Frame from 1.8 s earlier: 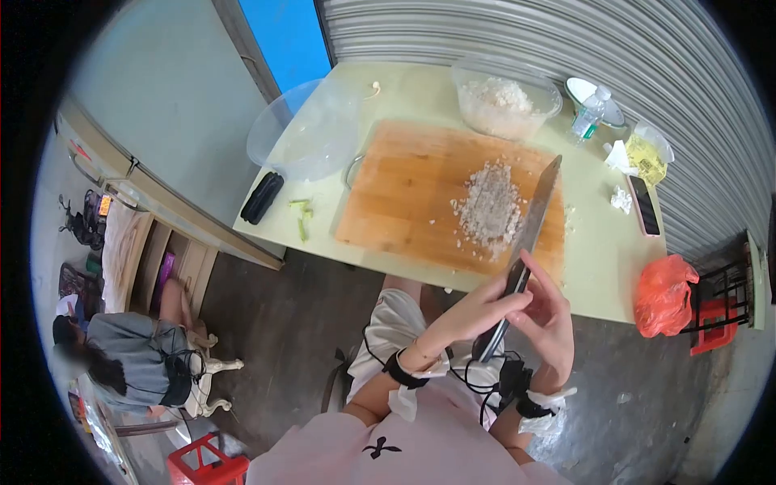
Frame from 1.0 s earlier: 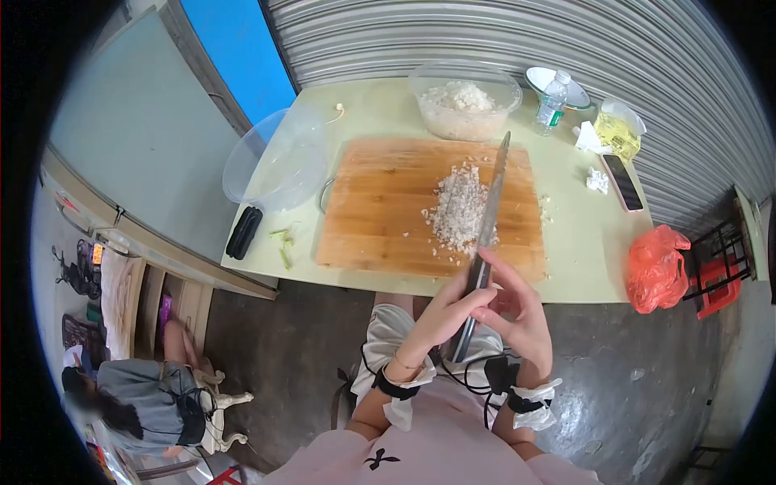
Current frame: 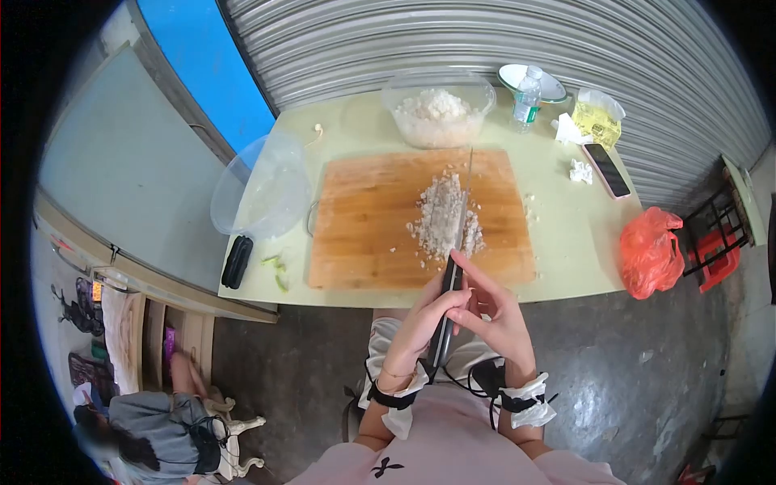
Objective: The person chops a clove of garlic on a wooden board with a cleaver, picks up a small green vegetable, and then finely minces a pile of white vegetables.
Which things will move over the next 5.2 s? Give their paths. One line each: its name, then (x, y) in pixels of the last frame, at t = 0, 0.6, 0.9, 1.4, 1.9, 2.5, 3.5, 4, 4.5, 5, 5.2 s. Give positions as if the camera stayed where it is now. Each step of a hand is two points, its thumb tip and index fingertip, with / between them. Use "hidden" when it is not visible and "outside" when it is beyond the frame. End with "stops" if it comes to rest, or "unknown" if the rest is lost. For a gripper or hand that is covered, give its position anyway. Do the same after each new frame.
kitchen knife with black handle: (458, 245) (446, 243) (448, 242) (437, 241) (436, 234) (431, 245) (420, 248) (416, 256) (399, 259) stops
left hand: (463, 285)/(465, 285) (449, 281)/(455, 280) (451, 285)/(456, 284) (436, 274)/(444, 278) (443, 274)/(447, 274) (433, 273)/(437, 273) (430, 287)/(434, 284) (424, 289)/(430, 288) (409, 298)/(413, 298) stops
right hand: (445, 316)/(455, 254) (434, 308)/(442, 249) (439, 314)/(445, 255) (425, 300)/(435, 244) (427, 304)/(435, 245) (417, 302)/(421, 252) (417, 315)/(418, 268) (411, 317)/(414, 271) (395, 325)/(397, 281) (392, 317)/(394, 272) (391, 325)/(392, 279)

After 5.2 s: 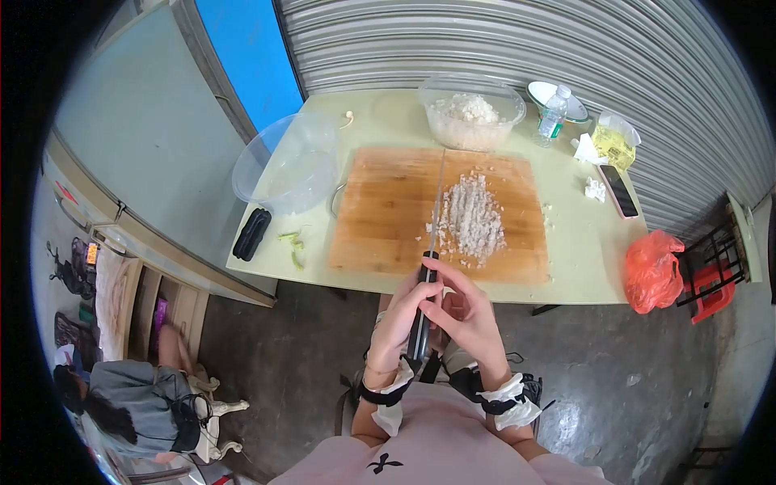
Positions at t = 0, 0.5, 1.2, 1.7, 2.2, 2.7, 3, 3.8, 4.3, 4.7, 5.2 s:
kitchen knife with black handle: (433, 242) (440, 243) (429, 241) (431, 240) (442, 239) (458, 239) (467, 236) (476, 237) (481, 240) (482, 242) (495, 243)
left hand: (437, 278)/(441, 279) (442, 274)/(445, 275) (431, 274)/(433, 273) (433, 276)/(436, 276) (441, 271)/(444, 269) (460, 279)/(462, 277) (468, 274)/(470, 274) (476, 270)/(479, 276) (482, 271)/(485, 278) (481, 273)/(486, 277) (492, 276)/(494, 281)
right hand: (421, 307)/(426, 261) (428, 301)/(435, 258) (416, 302)/(425, 256) (419, 305)/(425, 261) (429, 299)/(437, 259) (445, 301)/(452, 262) (454, 299)/(459, 262) (462, 295)/(465, 263) (467, 294)/(472, 263) (467, 295)/(471, 266) (477, 300)/(484, 273)

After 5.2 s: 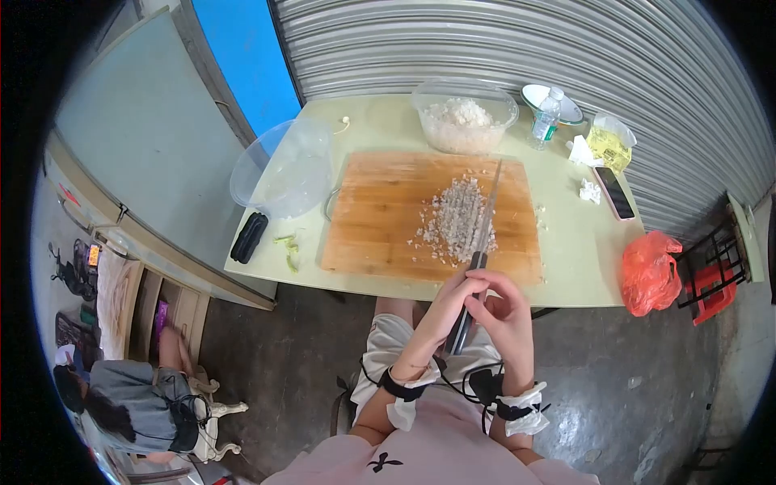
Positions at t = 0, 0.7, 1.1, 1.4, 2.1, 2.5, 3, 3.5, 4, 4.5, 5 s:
kitchen knife with black handle: (481, 245) (485, 243) (485, 246) (485, 247) (492, 247) (495, 244) (489, 244) (471, 242) (453, 242) (435, 242) (426, 241)
left hand: (479, 278)/(481, 283) (482, 279)/(485, 287) (485, 281)/(489, 288) (486, 278)/(490, 283) (489, 276)/(493, 283) (492, 280)/(494, 288) (487, 276)/(491, 282) (469, 277)/(472, 283) (453, 275)/(458, 281) (436, 274)/(439, 289) (427, 272)/(431, 279)
right hand: (464, 302)/(470, 275) (467, 304)/(473, 274) (470, 302)/(475, 275) (471, 297)/(476, 272) (478, 296)/(482, 274) (477, 299)/(483, 275) (473, 295)/(479, 271) (460, 294)/(462, 269) (444, 295)/(443, 271) (430, 292)/(430, 270) (422, 289)/(419, 267)

